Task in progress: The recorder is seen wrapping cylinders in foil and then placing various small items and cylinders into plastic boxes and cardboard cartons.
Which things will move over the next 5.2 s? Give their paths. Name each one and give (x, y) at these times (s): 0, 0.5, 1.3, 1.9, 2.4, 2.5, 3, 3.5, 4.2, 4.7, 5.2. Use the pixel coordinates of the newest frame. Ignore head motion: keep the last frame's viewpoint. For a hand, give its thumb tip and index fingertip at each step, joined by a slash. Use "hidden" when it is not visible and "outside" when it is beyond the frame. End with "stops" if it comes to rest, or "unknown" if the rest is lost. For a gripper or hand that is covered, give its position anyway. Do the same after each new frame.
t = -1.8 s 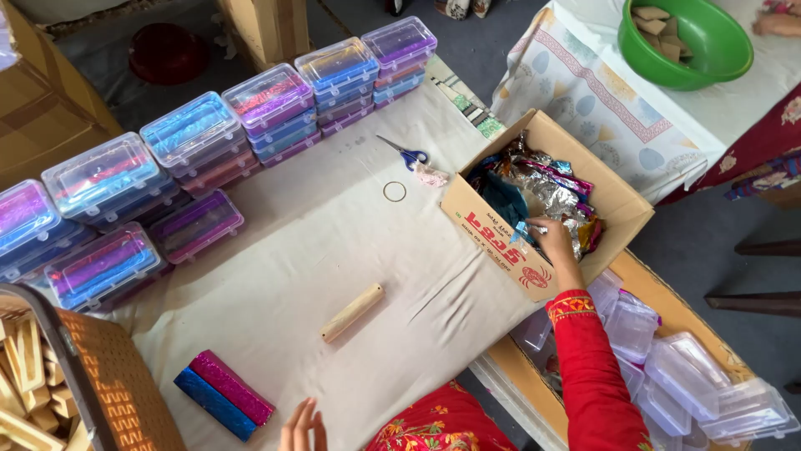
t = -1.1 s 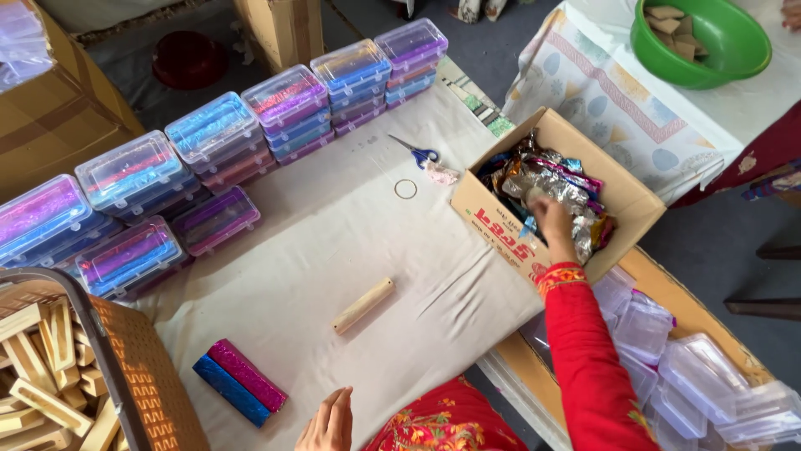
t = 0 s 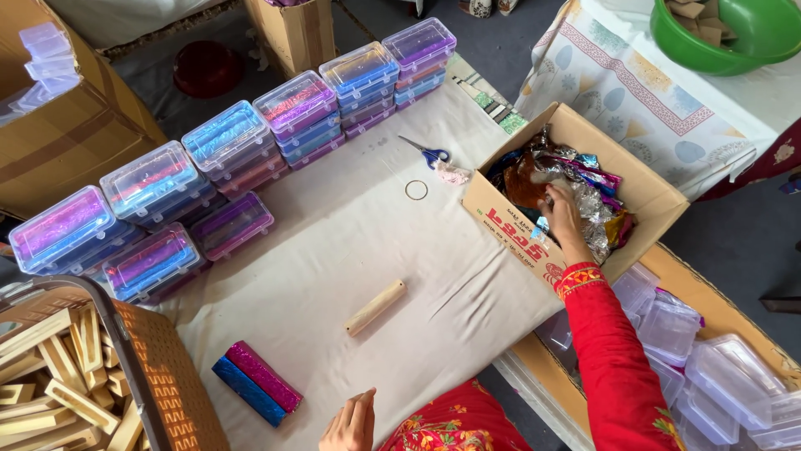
orange and silver foil sheet: hidden (605, 152) (449, 307) (432, 352) (421, 361) (424, 363) (428, 359) (444, 352) (459, 346) (405, 346) (392, 357)
small round whitish object: hidden (567, 184) (567, 184) (567, 184) (565, 189) (559, 191) (567, 174) (522, 211) (522, 211) hidden hidden
left hand: (368, 398)/(368, 389) (369, 397)/(369, 390) (395, 396)/(390, 381) (408, 369)/(404, 352) (401, 358)/(392, 343) (402, 357)/(393, 341) (410, 363)/(398, 346) (426, 356)/(410, 337) (433, 365)/(397, 335) (404, 362)/(340, 374) (391, 370)/(325, 373)
right hand: (538, 201)/(546, 186) (577, 189)/(578, 176) (436, 349)/(432, 336) (435, 381)/(426, 377) (570, 188)/(568, 177) (562, 211)/(561, 184) (557, 191)/(566, 164) (530, 207)/(533, 189) (546, 172)/(542, 163) (503, 211)/(499, 203) (428, 393)/(377, 355)

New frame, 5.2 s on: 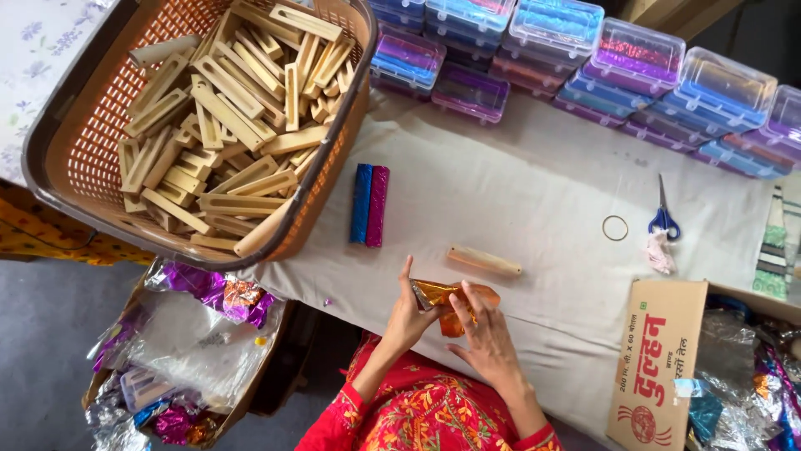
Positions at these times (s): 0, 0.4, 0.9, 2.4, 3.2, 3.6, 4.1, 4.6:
wooden cylinder: (484, 262) (484, 262) (484, 262) (485, 289) (462, 280) stops
orange and silver foil sheet: (456, 303) (422, 288) (453, 289) (467, 255) (464, 239) stops
left hand: (442, 307)/(403, 255) (419, 303)/(387, 244) (411, 300)/(400, 253) (450, 277)/(457, 251) (443, 291)/(450, 273) (443, 291)/(446, 272) stops
right hand: (447, 350)/(455, 295) (443, 302)/(440, 282) (480, 285)/(486, 271) (496, 309)/(504, 284) (472, 293)/(477, 269) (480, 296)/(481, 272) stops

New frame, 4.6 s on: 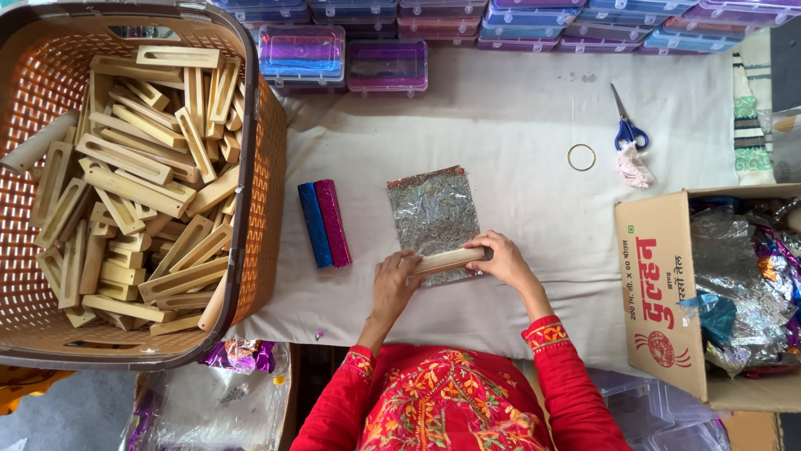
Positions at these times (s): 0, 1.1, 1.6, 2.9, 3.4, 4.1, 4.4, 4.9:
left hand: (424, 279)/(420, 257) (434, 272)/(440, 259) (440, 279)/(437, 261) (439, 274)/(443, 253) (438, 273)/(442, 256) (435, 277)/(438, 251) (436, 272)/(437, 248) (435, 269)/(431, 252)

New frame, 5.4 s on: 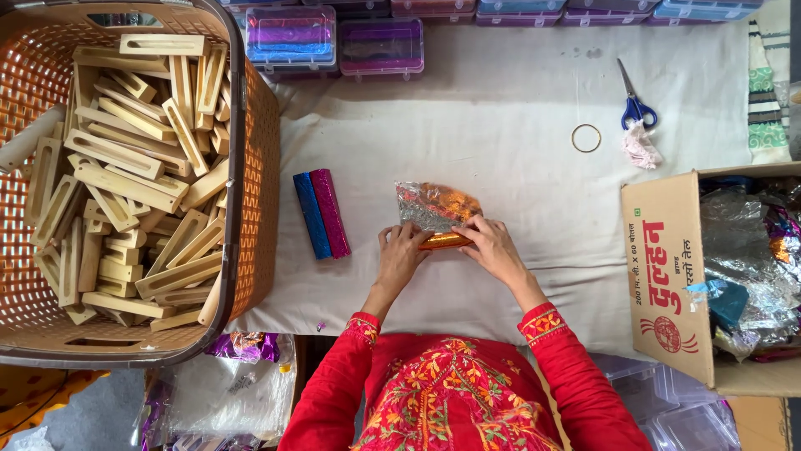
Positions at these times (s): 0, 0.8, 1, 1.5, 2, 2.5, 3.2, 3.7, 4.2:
orange and silver foil sheet: (438, 217) (442, 224) (440, 228) (443, 231) (445, 231) (445, 230) (449, 237) (448, 235) (440, 236)
left hand: (429, 254)/(431, 229) (420, 254)/(422, 231) (421, 257)/(422, 235) (416, 259)/(414, 233) (418, 258)/(408, 240) (416, 253)/(410, 239) (430, 240)/(414, 216) (430, 252)/(423, 239) (430, 245)/(424, 234)
right hand: (460, 249)/(453, 228) (463, 256)/(464, 229) (467, 253)/(465, 228) (468, 250)/(470, 229) (474, 245)/(477, 228) (473, 246)/(476, 226) (473, 241)/(480, 228) (472, 236)/(482, 223) (457, 244)/(452, 228)

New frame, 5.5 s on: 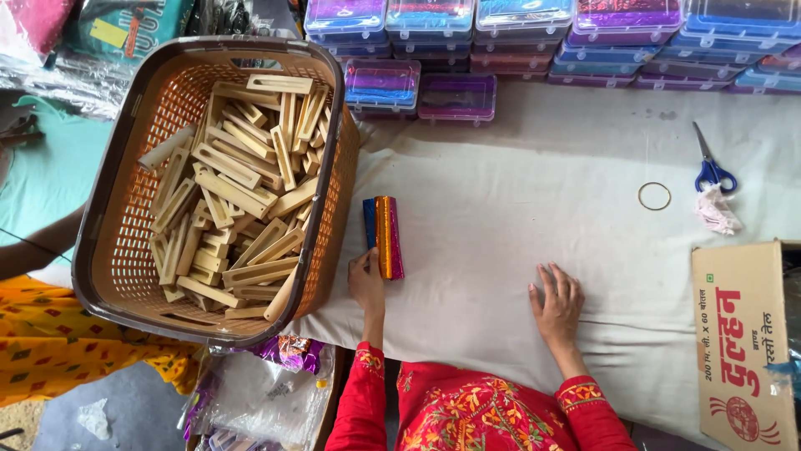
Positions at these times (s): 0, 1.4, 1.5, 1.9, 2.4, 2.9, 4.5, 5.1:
orange and silver foil sheet: (384, 237) (374, 231) (376, 231) (410, 240) (486, 283) (493, 286) (382, 234) (383, 236)
left hand: (375, 250)/(374, 251) (381, 253)/(363, 246) (386, 254)/(368, 247) (399, 258)/(390, 250) (463, 288)/(465, 288) (461, 281)/(457, 273) (374, 246)/(366, 244) unknown
right hand: (530, 286)/(541, 266) (530, 285)/(541, 265) (530, 285)/(541, 265) (519, 288)/(541, 263) (504, 298)/(489, 279) (504, 297)/(489, 279) (501, 301)/(502, 281) (747, 339)/(765, 326)

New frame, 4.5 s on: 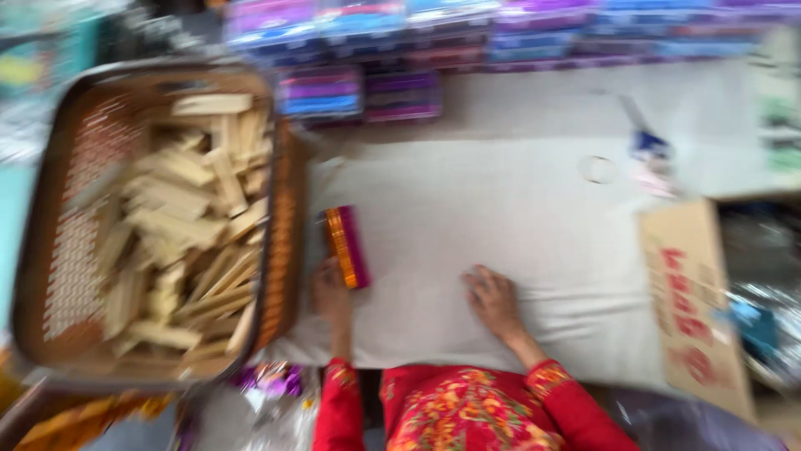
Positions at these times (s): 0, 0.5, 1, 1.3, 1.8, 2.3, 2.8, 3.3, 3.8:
orange and silver foil sheet: (342, 248) (341, 249) (341, 251) (348, 257) (358, 252) (358, 252) hidden hidden hidden
small pale pink cloth: (653, 173) (653, 173) (653, 173) (653, 173) (652, 173) (622, 177) (466, 300) (485, 314) (470, 264)
right hand: (468, 294)/(466, 274) (687, 292)/(700, 278) (781, 324)/(787, 310) (705, 258)/(717, 241) (609, 185)/(640, 171) (583, 207)/(621, 179) (472, 325)/(467, 321) (508, 351)/(497, 335) outside/(660, 441)

